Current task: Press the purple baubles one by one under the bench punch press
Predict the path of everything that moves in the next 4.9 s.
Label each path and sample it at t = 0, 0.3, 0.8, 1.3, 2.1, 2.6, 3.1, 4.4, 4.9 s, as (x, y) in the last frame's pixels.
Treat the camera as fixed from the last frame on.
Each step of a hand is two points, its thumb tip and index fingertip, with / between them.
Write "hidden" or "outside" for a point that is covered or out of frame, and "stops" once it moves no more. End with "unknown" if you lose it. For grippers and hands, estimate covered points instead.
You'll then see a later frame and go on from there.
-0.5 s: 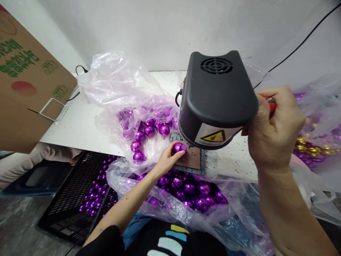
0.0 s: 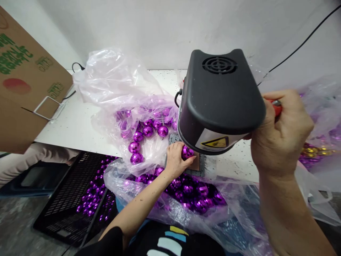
red press lever handle: (277, 108) (277, 111) (255, 151) (241, 177) (228, 172) (283, 114) (281, 112) hidden (275, 108)
purple bauble: (187, 151) (187, 152) (187, 152) (188, 152) (188, 152) (184, 191) hidden hidden hidden
purple bauble: (136, 159) (136, 159) (136, 159) (136, 159) (136, 159) (136, 159) (146, 153) hidden hidden
purple bauble: (134, 148) (134, 148) (134, 148) (134, 148) (134, 148) (134, 148) (134, 148) (137, 146) (173, 155)
left hand: (194, 156)/(189, 148) (194, 156)/(190, 146) (194, 157)/(190, 147) (194, 157)/(190, 147) (194, 157)/(189, 146) (190, 197)/(187, 170) (148, 158)/(148, 145) (138, 149)/(140, 141) (172, 152)/(175, 147)
right hand: (259, 99)/(249, 103) (255, 106)/(250, 107) unknown

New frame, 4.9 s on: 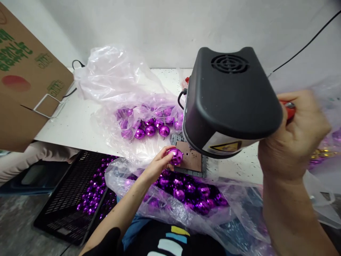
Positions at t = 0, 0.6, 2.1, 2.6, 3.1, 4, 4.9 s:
red press lever handle: (289, 111) (290, 110) (247, 184) (260, 174) (279, 157) (291, 140) (293, 127)
purple bauble: (175, 156) (186, 154) hidden hidden (189, 155) hidden hidden
purple bauble: (164, 132) (164, 132) (164, 132) (164, 132) (164, 132) (165, 134) (190, 152)
left hand: (174, 153)/(177, 148) (192, 158)/(189, 149) unknown
right hand: (272, 99)/(260, 106) (276, 98)/(259, 108) (224, 175)/(225, 171) unknown

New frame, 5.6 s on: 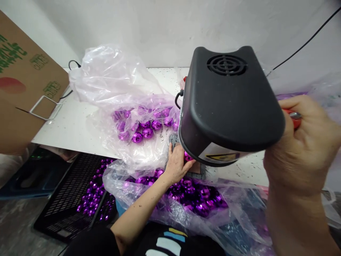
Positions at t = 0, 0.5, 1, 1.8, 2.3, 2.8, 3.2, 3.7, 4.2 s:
red press lever handle: (293, 119) (296, 125) (282, 163) (238, 185) (277, 170) (293, 118) stops
purple bauble: (188, 156) (187, 158) (189, 155) (188, 155) (189, 154) (179, 197) hidden hidden hidden
purple bauble: (148, 133) (148, 133) (148, 133) (148, 133) (148, 133) (148, 133) (150, 134) (172, 157) (185, 154)
left hand: (194, 159)/(191, 150) (193, 160)/(192, 150) (194, 160)/(190, 148) (194, 160)/(191, 151) (194, 159)/(191, 148) (178, 179)/(178, 158) (152, 138)/(151, 129) (173, 153)/(174, 150) (188, 160)/(184, 148)
right hand: (271, 108)/(255, 117) (272, 114)/(255, 118) (253, 150)/(248, 153) (225, 176)/(221, 173) (242, 157)/(238, 157) (264, 105)/(254, 111) (263, 103)/(255, 113) (269, 102)/(255, 115) (272, 101)/(258, 114)

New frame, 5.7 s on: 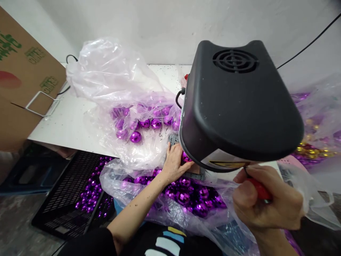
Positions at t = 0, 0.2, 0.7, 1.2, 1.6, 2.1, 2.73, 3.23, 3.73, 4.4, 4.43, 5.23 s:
red press lever handle: hidden (249, 190) (241, 188) (270, 170) (316, 140) (306, 128) (307, 124) (308, 125) (308, 122) (306, 117) stops
purple bauble: (186, 156) (186, 157) (185, 158) (187, 155) (191, 195) hidden hidden hidden hidden hidden hidden hidden
purple bauble: hidden hidden hidden hidden hidden hidden hidden hidden (157, 124) (168, 153) (169, 154) (184, 153)
left hand: (194, 162)/(190, 150) (194, 161)/(191, 150) (194, 161)/(191, 150) (194, 162)/(189, 150) (197, 205)/(196, 183) (163, 151)/(170, 147) (158, 105)/(153, 107) (158, 129)/(155, 121) (161, 129)/(158, 119) (162, 147)/(171, 146) (163, 148)/(171, 146) (189, 159)/(186, 148)

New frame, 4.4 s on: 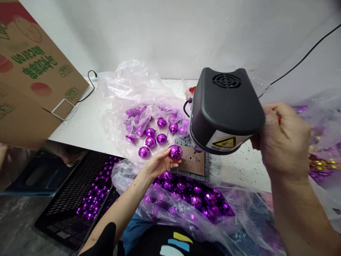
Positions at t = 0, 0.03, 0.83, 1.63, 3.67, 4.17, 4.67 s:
red press lever handle: (277, 116) (278, 115) (278, 117) (278, 116) hidden (279, 142) (279, 132)
purple bauble: (176, 152) (176, 153) (190, 155) (193, 156) (192, 160) hidden hidden
purple bauble: (161, 139) (161, 139) (161, 139) (161, 139) (161, 139) (161, 139) (172, 141)
left hand: (171, 146)/(178, 147) (172, 147)/(179, 147) (194, 160)/(192, 150) (199, 161)/(198, 153) (199, 161)/(196, 152) (196, 185)/(194, 164) (175, 142)/(174, 135)

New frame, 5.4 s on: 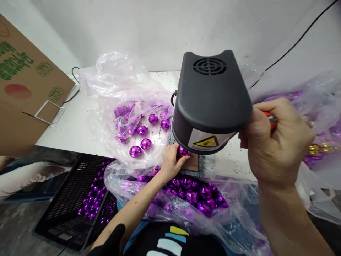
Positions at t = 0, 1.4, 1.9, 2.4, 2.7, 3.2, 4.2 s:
red press lever handle: (270, 120) (240, 178) (235, 178) (254, 154) (273, 129) (271, 129) (270, 117)
purple bauble: (183, 151) (185, 153) (186, 152) (187, 152) (182, 171) hidden hidden
purple bauble: (146, 144) (146, 144) (146, 144) (146, 144) (146, 144) (146, 143) (182, 150)
right hand: (247, 111)/(240, 117) (222, 169)/(222, 169) (220, 169)/(220, 165) unknown

